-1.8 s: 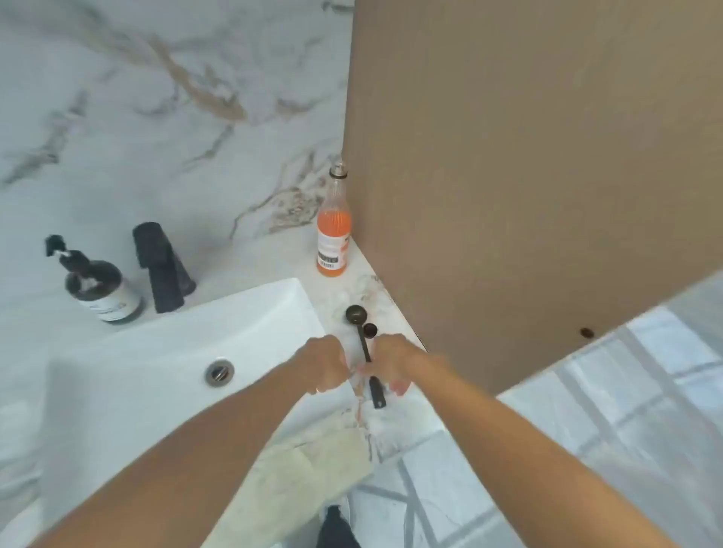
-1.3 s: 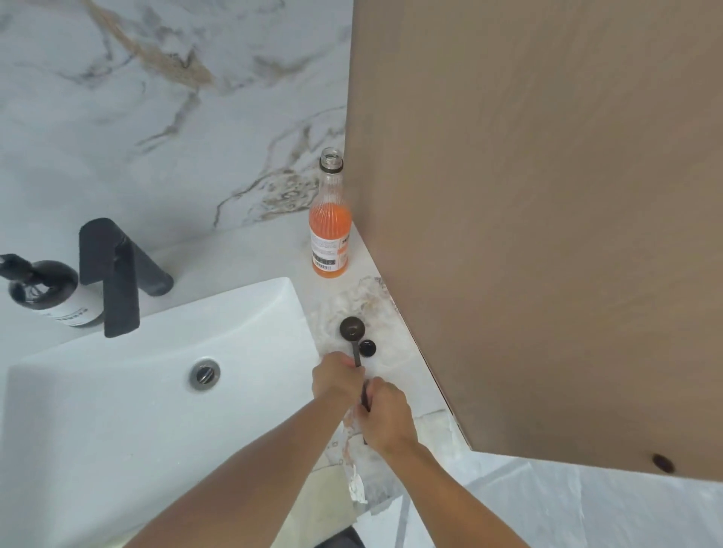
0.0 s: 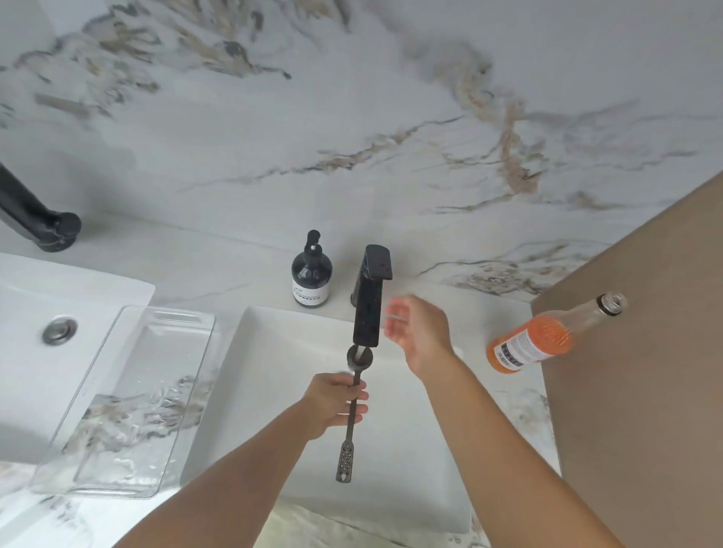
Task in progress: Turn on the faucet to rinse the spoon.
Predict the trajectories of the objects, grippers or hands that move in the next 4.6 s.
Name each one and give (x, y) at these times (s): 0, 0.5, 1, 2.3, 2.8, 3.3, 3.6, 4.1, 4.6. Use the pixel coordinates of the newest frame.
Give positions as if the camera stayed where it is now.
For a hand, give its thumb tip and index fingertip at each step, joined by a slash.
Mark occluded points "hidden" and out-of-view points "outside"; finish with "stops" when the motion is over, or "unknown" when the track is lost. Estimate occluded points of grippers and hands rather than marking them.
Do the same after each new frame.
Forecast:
dark long-handled spoon: (352, 411) (332, 413) (336, 417) (345, 392) (363, 365) (358, 343) (374, 344) (387, 345) (402, 340)
left hand: (363, 390)/(365, 389) (349, 357)/(354, 383) (351, 370)/(358, 380) (355, 370)/(361, 396) (361, 362)/(370, 379) (334, 353)/(331, 362) (367, 351)/(366, 353) (350, 356)/(352, 351) (357, 346)/(358, 356)
right hand: (396, 304)/(388, 305) (352, 363)/(349, 371) (357, 359)/(354, 360) (360, 355)/(362, 344) (363, 347)/(369, 345) (364, 344)/(366, 337) (383, 346)/(382, 337) (393, 346)/(394, 343) (401, 342)/(407, 337)

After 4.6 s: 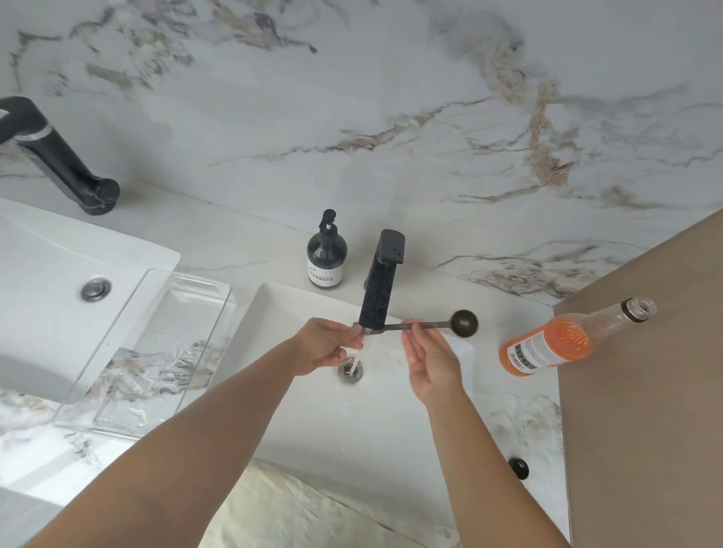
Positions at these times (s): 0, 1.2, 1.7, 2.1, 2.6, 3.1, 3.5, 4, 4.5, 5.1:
dark long-handled spoon: (409, 327) (381, 333) (371, 338) (359, 345) (348, 361) (331, 377) (338, 384) (344, 380) (359, 351) (392, 336)
left hand: (363, 328)/(363, 339) (358, 335)/(359, 351) (346, 354)/(357, 349) (333, 365)/(343, 360) (321, 387)/(333, 379) (305, 410)/(316, 400) (325, 401)/(324, 414) (327, 401)/(333, 417) (336, 356)/(333, 372) (354, 327)/(358, 339)
right hand: (407, 329)/(414, 325) (380, 336)/(383, 331) (359, 341)/(358, 337) (366, 335)/(366, 335) (366, 342)/(362, 343) (350, 357)/(345, 357) (360, 342)/(366, 331) (370, 330)/(354, 333) (390, 334)/(391, 330) (434, 342)/(429, 339)

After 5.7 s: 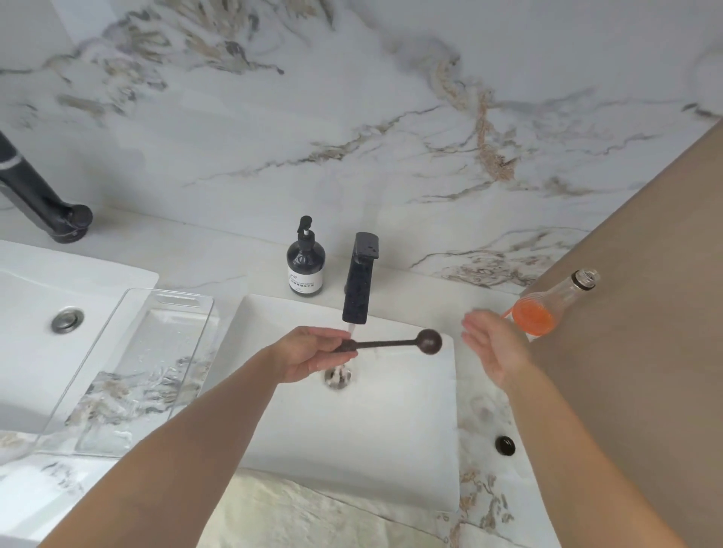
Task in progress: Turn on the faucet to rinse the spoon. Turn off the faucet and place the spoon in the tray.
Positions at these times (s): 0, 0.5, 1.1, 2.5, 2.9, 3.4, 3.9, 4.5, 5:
dark long-handled spoon: (386, 343) (314, 349) (295, 385) (295, 396) (294, 393) (264, 375) (169, 369) (143, 374) (152, 375)
left hand: (339, 347)/(351, 341) (266, 360)/(278, 352) (251, 417)/(263, 402) (299, 407)/(307, 415) (284, 412)/(287, 440) (246, 403)/(243, 411) (163, 401)/(170, 407) (120, 401)/(122, 408) (130, 391)/(139, 399)
right hand: (469, 314)/(467, 311) (376, 282)/(362, 260) (345, 347)/(337, 354) (293, 386)/(295, 387) (284, 392)/(286, 390) (256, 367)/(262, 373) (162, 351)/(173, 357) (151, 364)/(158, 362) (160, 367)/(154, 364)

